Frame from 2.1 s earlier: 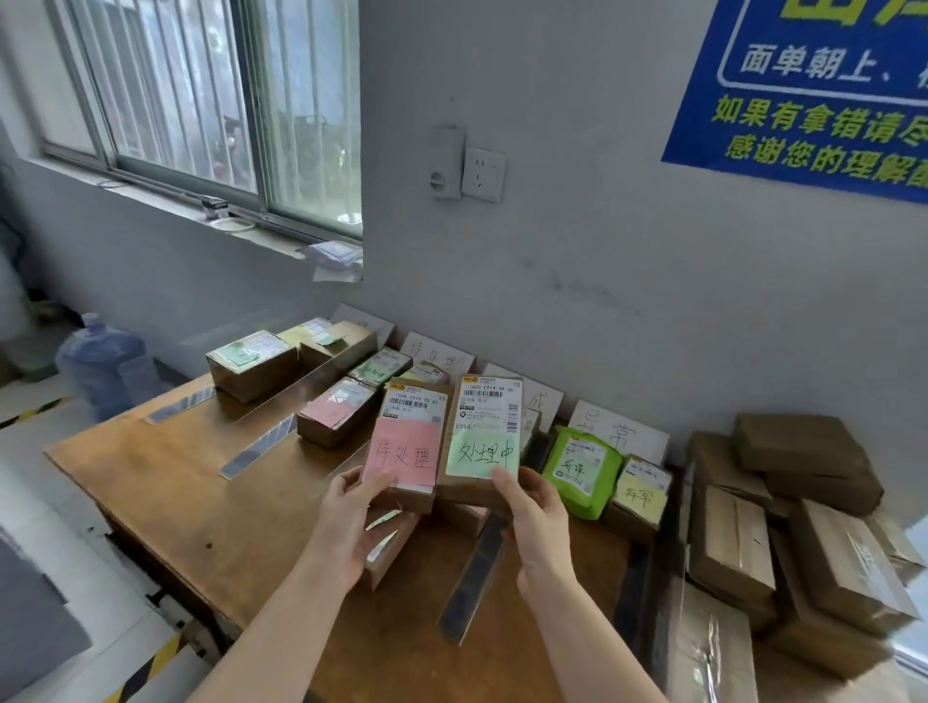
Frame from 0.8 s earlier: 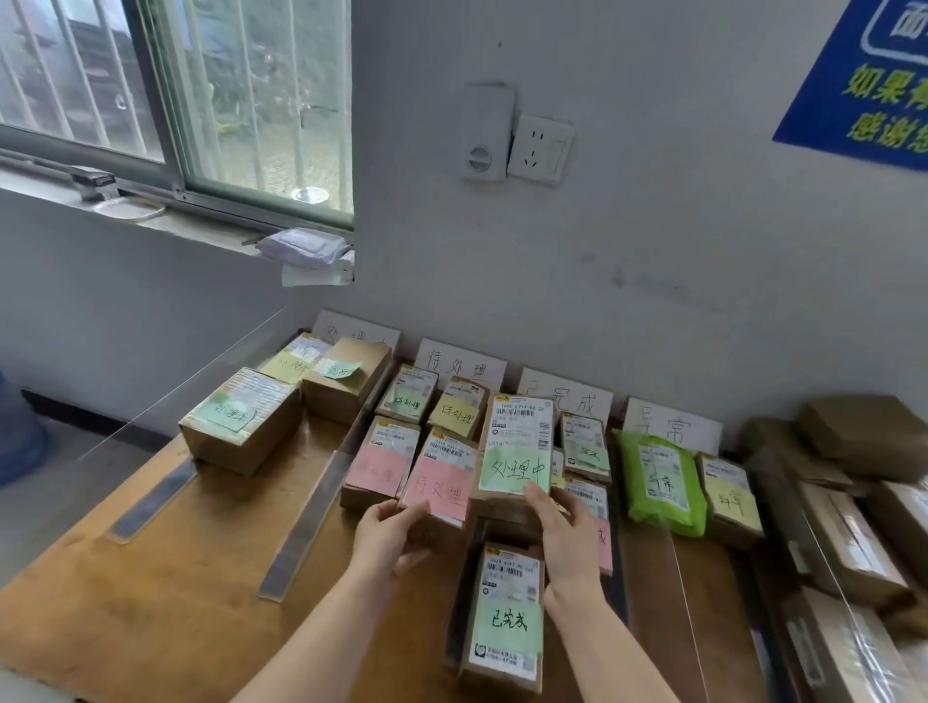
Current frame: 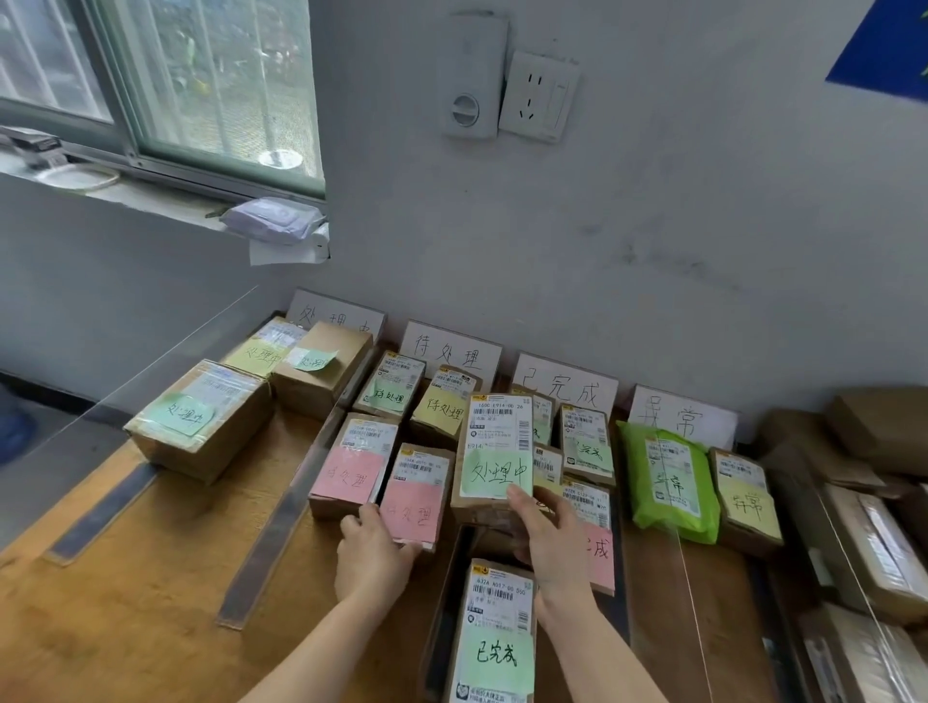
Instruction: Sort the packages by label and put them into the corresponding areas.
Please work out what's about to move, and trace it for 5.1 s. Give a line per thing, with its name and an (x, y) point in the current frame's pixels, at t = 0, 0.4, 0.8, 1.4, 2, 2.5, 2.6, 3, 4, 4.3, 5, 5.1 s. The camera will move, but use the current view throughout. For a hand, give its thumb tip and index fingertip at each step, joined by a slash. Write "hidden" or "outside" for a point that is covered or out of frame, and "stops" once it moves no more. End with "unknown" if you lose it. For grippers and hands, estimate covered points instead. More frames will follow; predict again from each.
small box with green 处理中 note: (496, 457) (486, 455) (444, 441) (257, 396) (261, 430) (276, 440) stops
flat box with green 处理中 note across its label: (867, 548) (867, 548) (867, 548) (867, 548) (867, 548) (867, 548) (867, 548) (867, 548) (867, 548) (867, 548) (869, 527) (853, 524)
small box with green 异常 note: (914, 522) (914, 522) (914, 522) (914, 522) (914, 522) (914, 522) (914, 522) (914, 522) (914, 522) (914, 522) (900, 529) (886, 523)
left hand: (415, 537)/(372, 505) (415, 519)/(389, 502) (406, 452)/(404, 445) (210, 403)/(211, 380) (191, 440)/(210, 418) (196, 452)/(208, 432) (197, 451)/(207, 433) (247, 409)/(264, 383) (782, 669)/(766, 608) outside/(909, 613) outside/(918, 538) outside/(895, 525)
right hand: (503, 493)/(524, 485) (499, 487)/(515, 479) (456, 470)/(472, 462) (260, 418)/(277, 419) (258, 454)/(281, 451) (278, 463)/(303, 458) (273, 459)/(295, 454) (286, 410)/(313, 385) outside outside outside outside

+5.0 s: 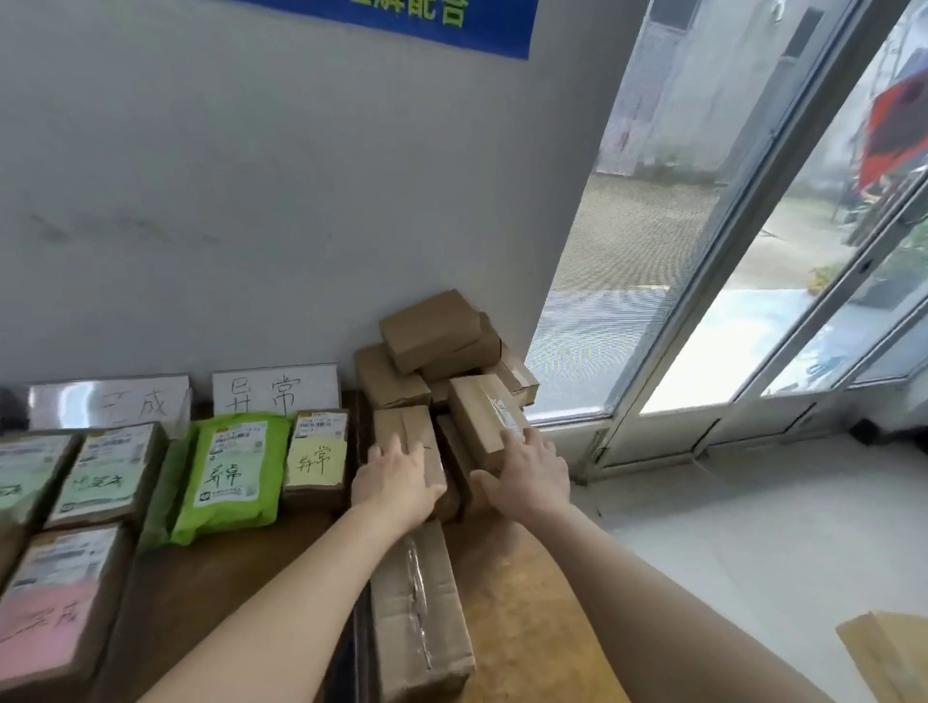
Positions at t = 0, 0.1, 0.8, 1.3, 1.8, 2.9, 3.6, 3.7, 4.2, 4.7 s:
flat box with green 处理中 note across its label: (406, 439) (406, 439) (428, 417) (367, 445) (280, 493) (160, 654) (2, 578) (7, 572) (18, 595) outside
small box with green 异常 note: (487, 417) (490, 412) (496, 401) (440, 420) (401, 461) (302, 597) (209, 594) (221, 590) (211, 593) (221, 585)
left hand: (446, 480)/(420, 437) (455, 475)/(414, 431) (429, 441)/(421, 411) (407, 496)/(364, 434) (246, 553)/(251, 504) outside outside outside outside outside
right hand: (472, 465)/(502, 433) (472, 456)/(504, 413) (519, 424)/(511, 437) (415, 495)/(448, 441) (404, 529)/(436, 488) (292, 688)/(322, 604) (182, 632)/(248, 608) (185, 626)/(252, 607) (194, 582)/(253, 560) outside

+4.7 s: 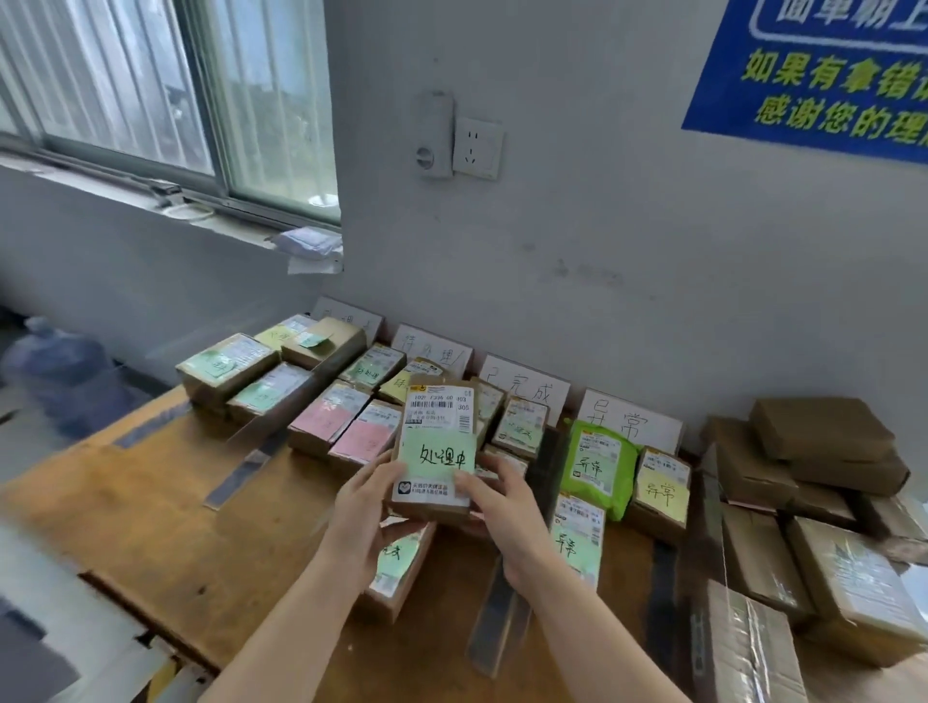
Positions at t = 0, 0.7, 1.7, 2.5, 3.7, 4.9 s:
flat box with green 处理中 note across its label: (435, 449) (2, 394) (91, 373) (65, 370) hidden hidden
left hand: (410, 465)/(415, 456) (124, 420)/(133, 411) (127, 404)/(136, 401) (136, 418)/(151, 403) (427, 529)/(443, 513) (821, 650)/(805, 624)
right hand: (451, 473)/(469, 452) (169, 429)/(189, 418) (152, 430)/(188, 428) (157, 431)/(194, 413) (470, 631)/(533, 598) (889, 682)/(917, 674)

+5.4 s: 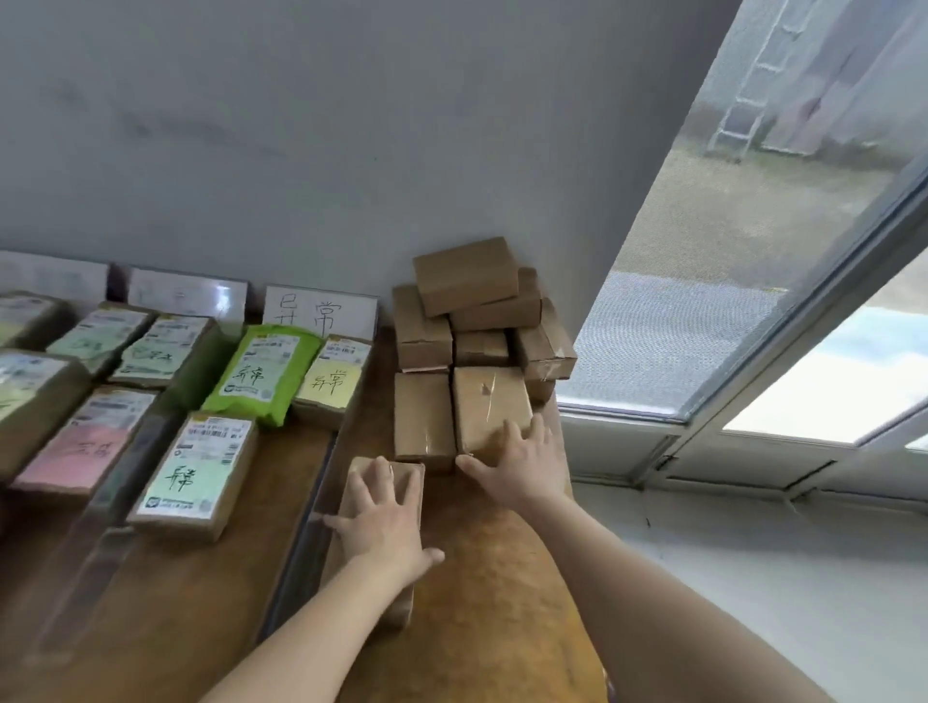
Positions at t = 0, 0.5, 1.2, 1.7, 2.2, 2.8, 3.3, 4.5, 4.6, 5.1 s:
long taped box with green 待处理 note: (377, 533) (384, 544) (430, 582) (426, 583) (413, 555) (270, 632) outside outside outside outside
thick box with green 异常 note: (492, 410) (492, 429) (506, 530) (508, 513) (519, 517) (436, 544) (304, 593) (213, 512) (231, 502) (259, 500)
left hand: (446, 545)/(415, 459) (431, 552)/(430, 470) (417, 532)/(402, 501) (470, 608)/(397, 506) (424, 589)/(366, 538) outside/(200, 634) outside outside outside outside
right hand: (458, 455)/(508, 421) (462, 474)/(512, 437) (526, 557)/(528, 538) (451, 554)/(512, 493) (550, 561)/(573, 503) (490, 654)/(490, 531) outside/(360, 562) (187, 530)/(236, 542) (210, 519)/(248, 534) (229, 510)/(279, 522)

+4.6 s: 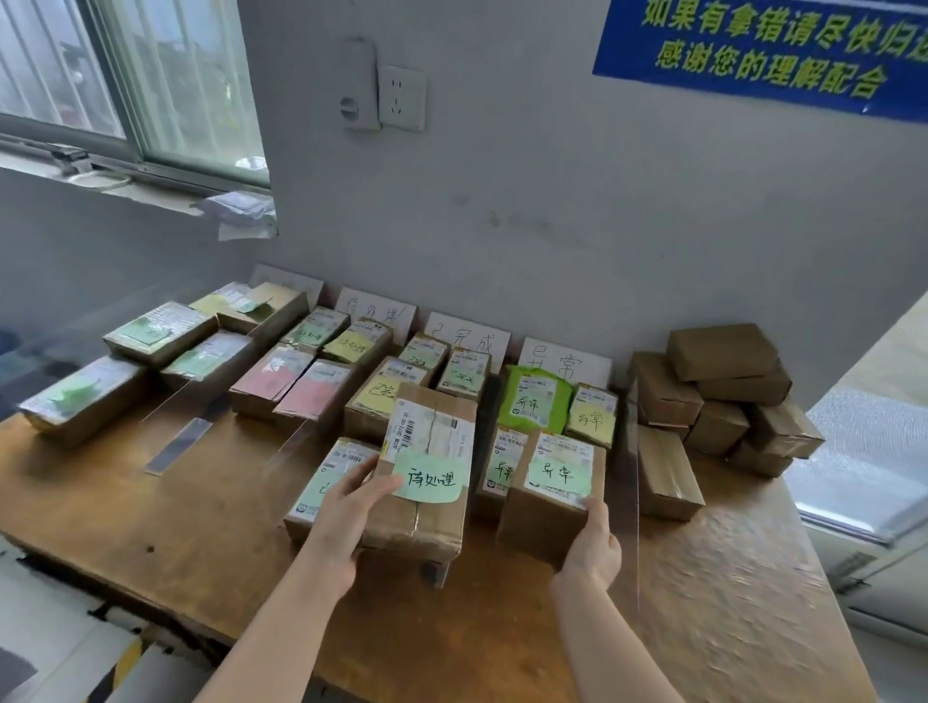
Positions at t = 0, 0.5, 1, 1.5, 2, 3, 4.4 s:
long taped box with green 待处理 note: (422, 471) (453, 438) (460, 437) (466, 427) (463, 419) (261, 397) (225, 457)
thick box with green 异常 note: (552, 496) (567, 498) (565, 499) (575, 475) (574, 484) stops
left hand: (407, 480)/(394, 458) (434, 434)/(425, 413) (442, 428)/(436, 406) (451, 418)/(444, 399) (450, 416)/(440, 394) (202, 403)/(212, 384) (160, 487)/(187, 429)
right hand: (588, 499)/(586, 521) (599, 495)/(603, 519) (594, 503)/(615, 509) (533, 489)/(601, 469) (519, 406)/(529, 412) (242, 394)/(270, 384) (209, 466)/(238, 447)

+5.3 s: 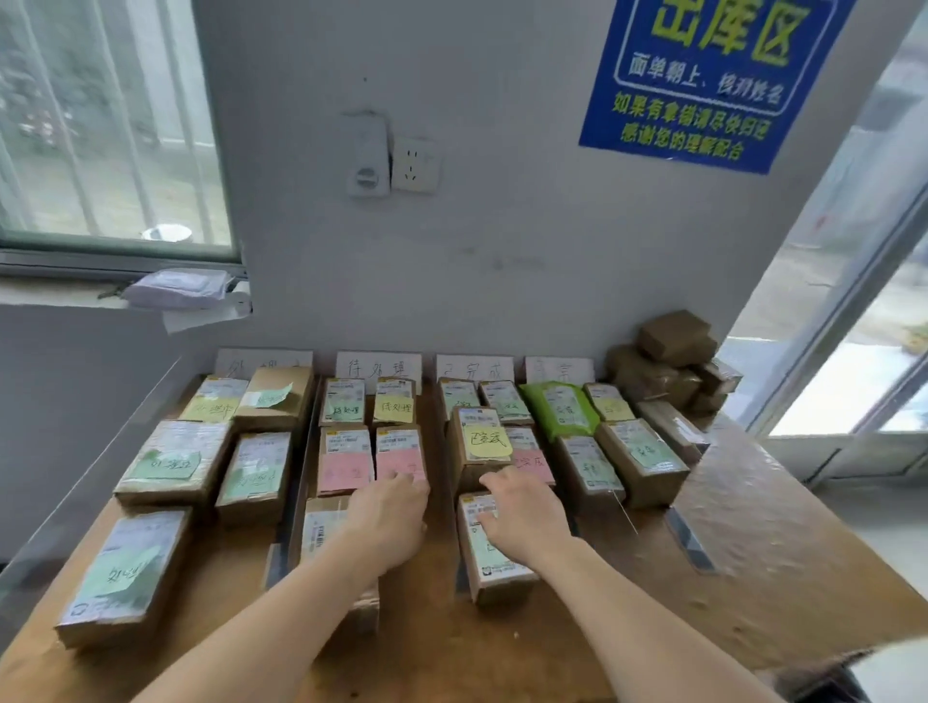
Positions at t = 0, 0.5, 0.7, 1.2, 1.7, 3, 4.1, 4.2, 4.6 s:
brown box with overhanging green 处理中 note: (673, 333) (673, 333) (673, 333) (673, 333) (673, 333) (667, 326) (692, 298) (697, 302) (706, 315)
brown box with pink 异常 note: (695, 352) (695, 352) (695, 352) (695, 352) (695, 352) (680, 347) (712, 321) (716, 323) (729, 321)
left hand: (428, 512)/(427, 483) (596, 482)/(584, 458) (665, 479)/(646, 457) (742, 425)/(723, 409) (725, 368)/(709, 358) (669, 345)/(651, 323) (701, 310)/(684, 302) (708, 311)/(687, 307) (719, 323)/(688, 318)
right hand: (476, 504)/(480, 474) (652, 499)/(656, 470) (713, 492)/(715, 472) (786, 446)/(782, 431) (761, 391)/(761, 381) (704, 355)/(686, 353) (726, 332)/(713, 327) (732, 334)/(712, 332) (745, 339)/(727, 338)

